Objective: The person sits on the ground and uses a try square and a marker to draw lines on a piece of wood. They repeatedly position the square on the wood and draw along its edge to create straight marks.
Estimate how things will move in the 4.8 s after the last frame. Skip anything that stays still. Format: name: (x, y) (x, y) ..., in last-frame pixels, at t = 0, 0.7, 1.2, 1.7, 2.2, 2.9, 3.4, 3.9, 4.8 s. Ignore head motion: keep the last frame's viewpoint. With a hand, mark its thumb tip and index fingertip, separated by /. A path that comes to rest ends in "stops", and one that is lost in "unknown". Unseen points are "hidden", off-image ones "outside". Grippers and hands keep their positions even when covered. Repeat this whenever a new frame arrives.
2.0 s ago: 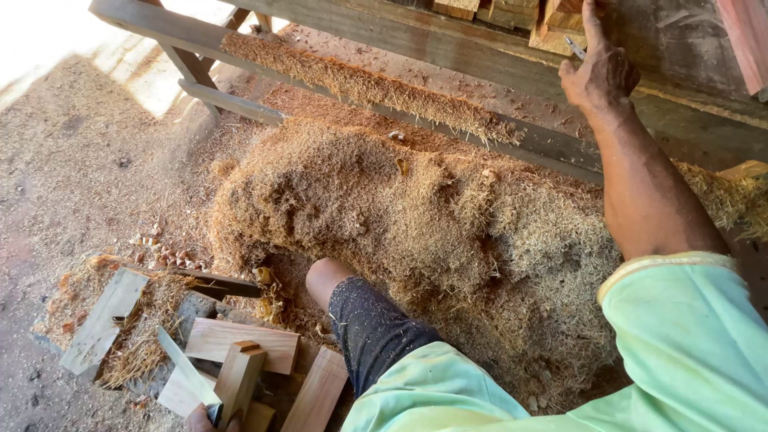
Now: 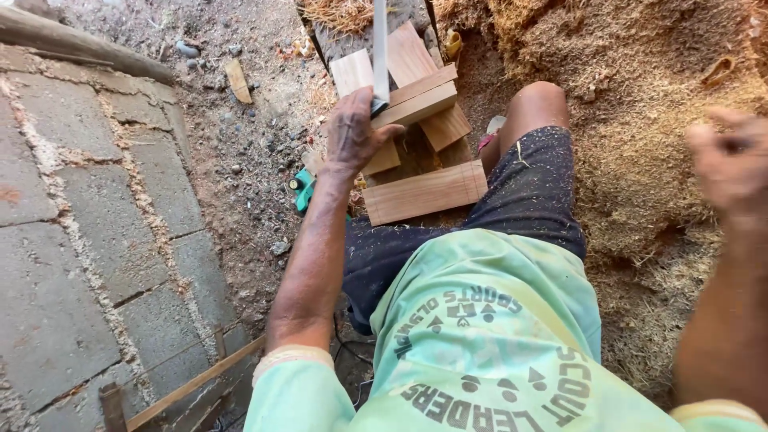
steel try square with black handle: (380, 74) (296, 248) (288, 236) (337, 216) (317, 176) (341, 175) (297, 201) (338, 166) (340, 160)
white marker pen with black cap: hidden (432, 188) (429, 201) (426, 201) (414, 152) (396, 130) (421, 138) (415, 145) (406, 158)
light brown wood block: (425, 193) (414, 194) (413, 202) (400, 202) (392, 156) (399, 144) (410, 142) stops
pale cream wood block: (415, 107) (415, 107) (415, 107) (415, 107) (415, 107) (395, 133) (405, 129) (407, 129) (398, 132)
long pinkish wood block: (412, 90) (412, 90) (412, 90) (412, 90) (412, 90) (393, 121) (401, 117) (403, 117) (396, 119)
left hand: (402, 131)/(375, 106) (335, 266)/(338, 270) (328, 248)/(334, 249) (367, 210)/(350, 217) (351, 174)/(341, 190) (367, 174)/(347, 173) (322, 214)/(331, 215) (357, 188)/(335, 181) (368, 174)/(333, 168)
right hand: (668, 126)/(676, 114) (443, 218)/(428, 171) (441, 216)/(433, 182) (431, 199)/(422, 191) (416, 149)/(406, 143) (414, 159)/(388, 121) (421, 161)/(394, 127) (416, 158)/(393, 132) (406, 149)/(375, 146)

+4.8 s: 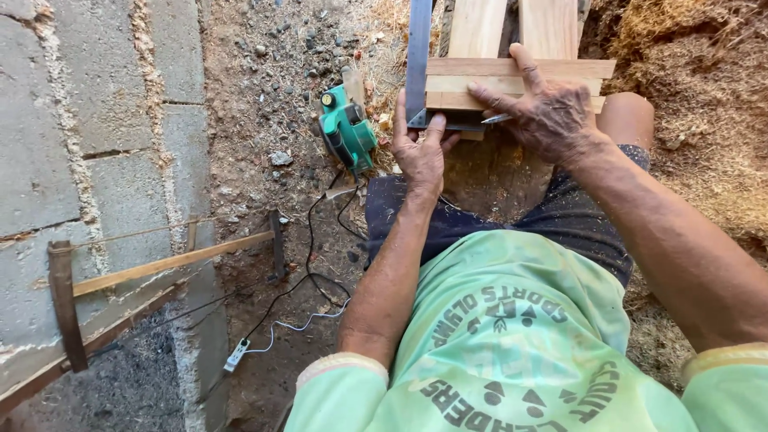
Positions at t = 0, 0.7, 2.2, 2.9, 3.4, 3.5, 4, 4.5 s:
steel try square with black handle: (418, 84) (420, 76) (434, 84) (433, 76) (414, 88) (419, 88) (426, 80) (415, 89)
white marker pen with black cap: (496, 119) (487, 123) (528, 82) (556, 68) (537, 71) (534, 71) (527, 82) (520, 90)
light brown wood block: (514, 103) (515, 101) (528, 107) (536, 100) (523, 100) stops
pale cream wood block: (514, 85) (518, 84) (527, 91) (533, 84) (517, 84) (519, 83) stops
long pinkish wood block: (521, 68) (526, 65) (537, 76) (536, 66) (520, 65) (520, 64) (530, 69) (530, 69)
left hand: (443, 117)/(402, 89) (447, 116)/(408, 87) (456, 124)/(418, 96) (456, 122)/(417, 96) (439, 124)/(401, 103) (447, 121)/(408, 97) (456, 120)/(415, 92) (443, 126)/(404, 101)
right hand: (498, 108)/(469, 88) (490, 101)/(461, 85) (502, 102)/(510, 62) (516, 100)/(536, 63) (501, 116)/(518, 58) (496, 118)/(511, 60) stops

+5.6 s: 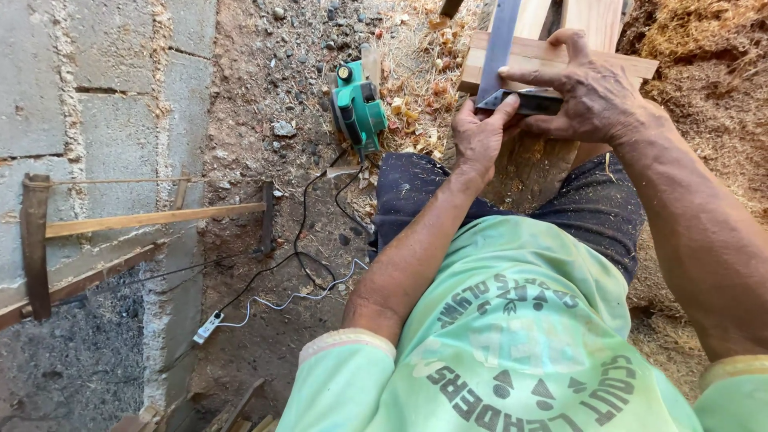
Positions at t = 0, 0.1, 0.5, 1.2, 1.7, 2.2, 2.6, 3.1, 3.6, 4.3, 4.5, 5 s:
left hand: (512, 100)/(502, 96) (512, 100)/(503, 95) (508, 95)/(505, 93) (508, 94)/(506, 90) (507, 93)/(506, 91) (508, 93)/(505, 89) (527, 125)/(515, 127) (502, 95)/(499, 96) stops

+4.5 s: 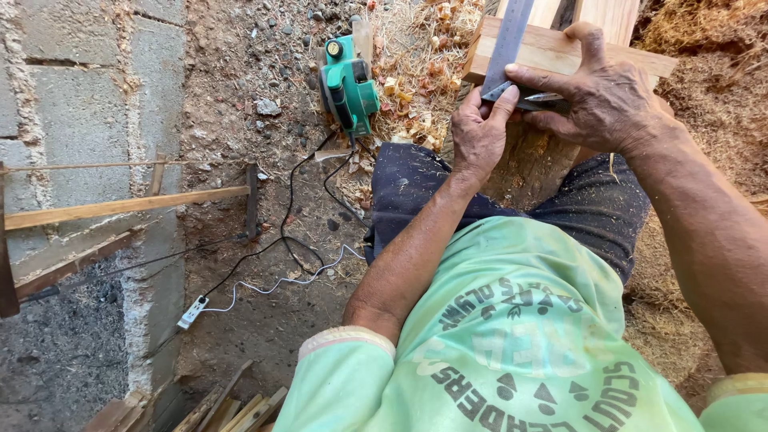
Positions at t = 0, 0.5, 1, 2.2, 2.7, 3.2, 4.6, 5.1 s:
steel try square with black handle: (503, 58) (502, 59) (504, 59) (504, 57) (508, 51) (509, 51) (512, 47) (515, 45)
white marker pen with black cap: (544, 97) (543, 97) (544, 98) (536, 96) (459, 54) (424, 57) (479, 28) (484, 39)
left hand: (512, 90)/(511, 90) (511, 90)/(511, 90) (512, 91)/(511, 91) (557, 100)/(564, 109) (460, 50)/(457, 47) (449, 43)/(451, 38) (501, 26)/(497, 10) (507, 25)/(504, 18)
right hand: (534, 127)/(517, 72) (533, 125)/(516, 71) (534, 126)/(516, 73) (548, 135)/(517, 72) (535, 122)/(516, 69) stops

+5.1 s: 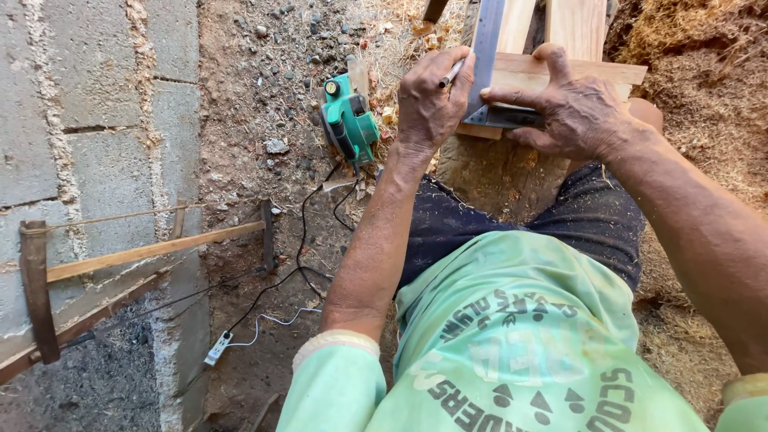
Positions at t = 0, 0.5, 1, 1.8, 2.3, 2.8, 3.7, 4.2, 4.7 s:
steel try square with black handle: (482, 74) (481, 74) (487, 72) (523, 82) (584, 13) (492, 9) outside (574, 76) (576, 62)
white marker pen with black cap: (452, 73) (439, 102) (391, 103) (503, 98) (589, 95) outside outside (610, 161) (588, 125)
left hand: (470, 59)/(467, 54) (460, 90)/(460, 89) (402, 88)/(418, 98) (535, 122)/(530, 91) (556, 110)/(563, 79) (468, 123)/(475, 96) (514, 116)/(537, 80) (521, 152)/(538, 136) (520, 137)/(574, 106)
right hand: (515, 143)/(490, 98) (516, 140)/(489, 95) (518, 140)/(494, 97) (544, 145)/(565, 100) (574, 113)/(580, 101) outside outside (587, 156)/(576, 150) (557, 126)/(547, 126)

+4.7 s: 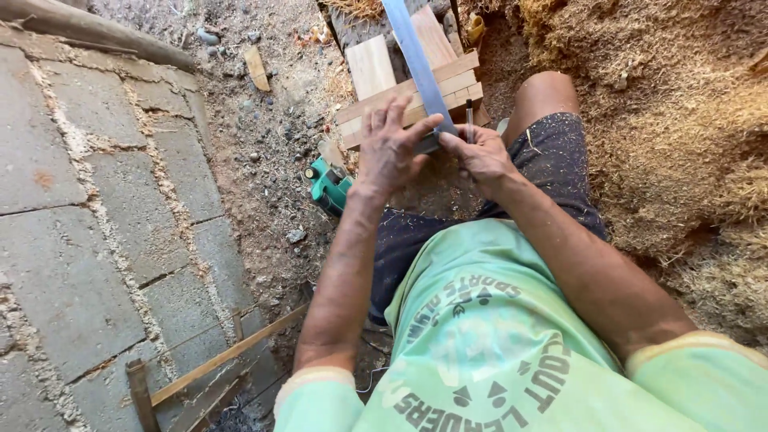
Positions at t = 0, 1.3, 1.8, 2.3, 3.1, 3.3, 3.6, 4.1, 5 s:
white marker pen with black cap: (469, 120) (470, 110) (468, 109) (467, 109) (467, 109) (468, 109) (468, 109) (468, 109) (473, 70)
left hand: (426, 157)/(442, 116) (425, 150)/(438, 105) stops
right hand: (445, 135)/(440, 138) (442, 124)/(440, 132) (443, 122)/(439, 132) (443, 122)/(436, 131) (443, 122)/(437, 131) (444, 123)/(437, 131) (445, 123)/(439, 132) (444, 122)/(438, 132) (463, 66)/(456, 60)

